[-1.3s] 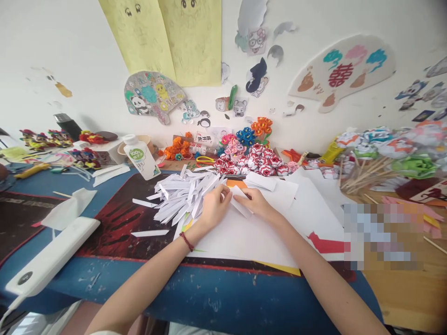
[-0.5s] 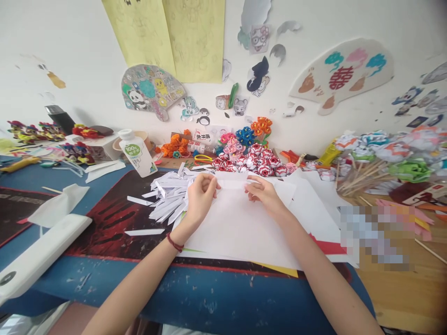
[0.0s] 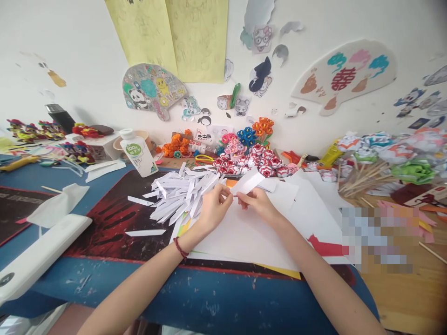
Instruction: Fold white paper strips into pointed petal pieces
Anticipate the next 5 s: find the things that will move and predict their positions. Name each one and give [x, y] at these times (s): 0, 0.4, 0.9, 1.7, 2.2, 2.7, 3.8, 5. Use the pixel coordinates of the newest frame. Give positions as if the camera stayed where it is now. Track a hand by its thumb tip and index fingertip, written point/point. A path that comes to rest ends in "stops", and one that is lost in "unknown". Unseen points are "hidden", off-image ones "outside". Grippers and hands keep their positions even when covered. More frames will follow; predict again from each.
left hand: [232, 196]/[231, 195] [230, 197]/[230, 193] [228, 197]/[233, 199] [231, 194]/[231, 195] [232, 195]/[232, 196] [233, 195]/[233, 195] [234, 194]/[231, 196] [239, 201]/[233, 205]
right hand: [238, 193]/[238, 199] [241, 190]/[242, 197] [242, 194]/[242, 199] [238, 200]/[236, 200] [236, 203]/[234, 200] [236, 202]/[236, 203] [238, 198]/[237, 198] [239, 197]/[240, 198]

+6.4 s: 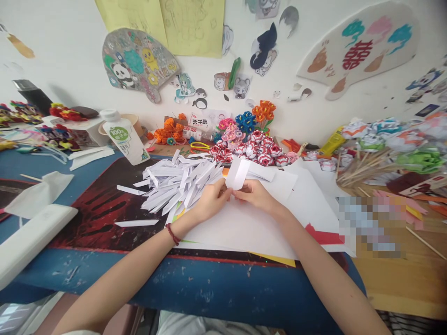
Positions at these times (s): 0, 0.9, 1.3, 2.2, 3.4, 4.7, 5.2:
white paper strip: [237, 174] [238, 171] [237, 180] [232, 191] [237, 190] [240, 189] [241, 190]
left hand: [231, 190]/[228, 195] [231, 188]/[228, 195] [232, 188]/[228, 193] [220, 183]/[221, 180] [229, 180]/[227, 183] [231, 181]/[228, 186] [232, 182]/[228, 186]
right hand: [233, 194]/[230, 193] [249, 174]/[248, 177] [235, 187]/[232, 188] [229, 195]/[228, 194] [232, 185]/[247, 193] [234, 184]/[238, 192] [234, 185]/[240, 193]

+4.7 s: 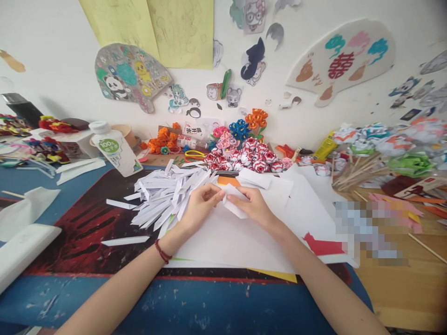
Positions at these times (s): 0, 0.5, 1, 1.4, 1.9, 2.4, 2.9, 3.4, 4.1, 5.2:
right hand: [228, 195]/[233, 203] [228, 196]/[235, 204] [230, 196]/[231, 202] [234, 194]/[236, 203] [233, 195]/[239, 205] [234, 195]/[235, 202] [235, 195]/[241, 207] [233, 195]/[231, 201] [231, 197]/[232, 201] [231, 199]/[244, 205]

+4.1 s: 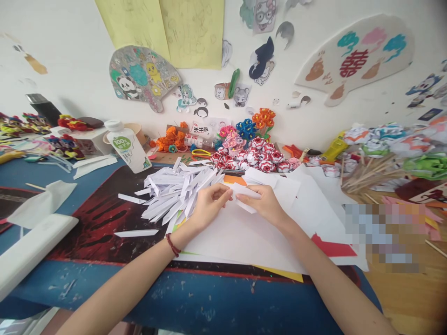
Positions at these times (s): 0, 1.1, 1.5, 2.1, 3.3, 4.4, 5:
white paper strip: [243, 196] [244, 200] [245, 204] [242, 205] [243, 203] [243, 185] [242, 187]
left hand: [233, 191]/[232, 196] [236, 195]/[234, 200] [236, 198]/[233, 204] [234, 196]/[232, 202] [236, 196]/[234, 200] [237, 201]/[233, 201] [232, 205]/[236, 206]
right hand: [238, 194]/[238, 199] [238, 197]/[251, 203] [238, 199]/[254, 203] [237, 196]/[251, 203] [236, 201]/[245, 207] [239, 195]/[241, 199] [241, 199]/[246, 204]

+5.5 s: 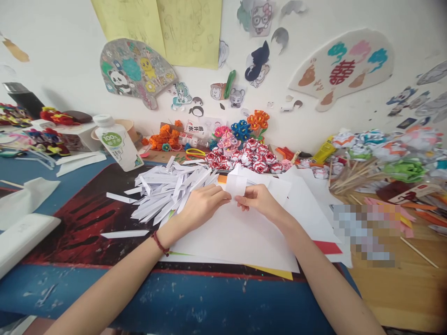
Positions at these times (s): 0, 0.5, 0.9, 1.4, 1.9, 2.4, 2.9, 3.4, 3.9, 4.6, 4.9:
left hand: [228, 201]/[228, 199] [229, 199]/[229, 200] [228, 198]/[227, 200] [228, 199]/[228, 202] [229, 193]/[226, 192] [236, 202]/[228, 208] [237, 203]/[230, 209] [236, 204]/[230, 211] [235, 202]/[231, 202] [229, 201]/[228, 203] [228, 201]/[227, 203]
right hand: [236, 200]/[237, 203] [234, 203]/[235, 206] [231, 208]/[231, 208] [230, 207]/[231, 210] [233, 203]/[234, 204] [235, 202]/[236, 206] [234, 204]/[235, 207] [234, 204]/[235, 207] [235, 202]/[236, 204] [232, 207]/[234, 209] [232, 207]/[234, 209]

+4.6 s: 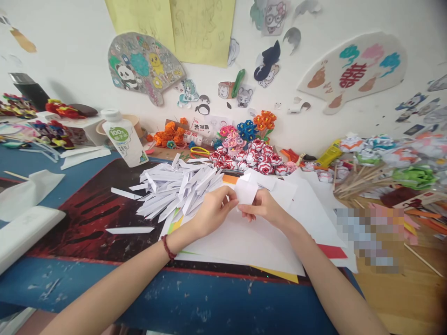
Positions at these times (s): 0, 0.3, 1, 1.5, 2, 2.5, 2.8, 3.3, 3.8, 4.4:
white paper strip: [246, 192] [245, 192] [245, 191] [245, 190] [246, 189] [248, 189] [248, 190] [250, 192] [255, 190] [255, 190]
left hand: [236, 201]/[235, 203] [236, 201]/[235, 203] [234, 200]/[234, 202] [233, 200]/[234, 202] [236, 199]/[234, 199] [240, 196]/[233, 205] [236, 195]/[235, 206] [238, 198]/[235, 207] [243, 202]/[239, 212] [240, 200]/[237, 209]
right hand: [239, 207]/[241, 210] [239, 207]/[241, 210] [238, 208]/[240, 210] [238, 206]/[239, 209] [239, 205]/[240, 209] [241, 206]/[242, 209] [241, 206]/[242, 209] [240, 205]/[241, 205] [243, 198]/[246, 202] [241, 199]/[245, 202]

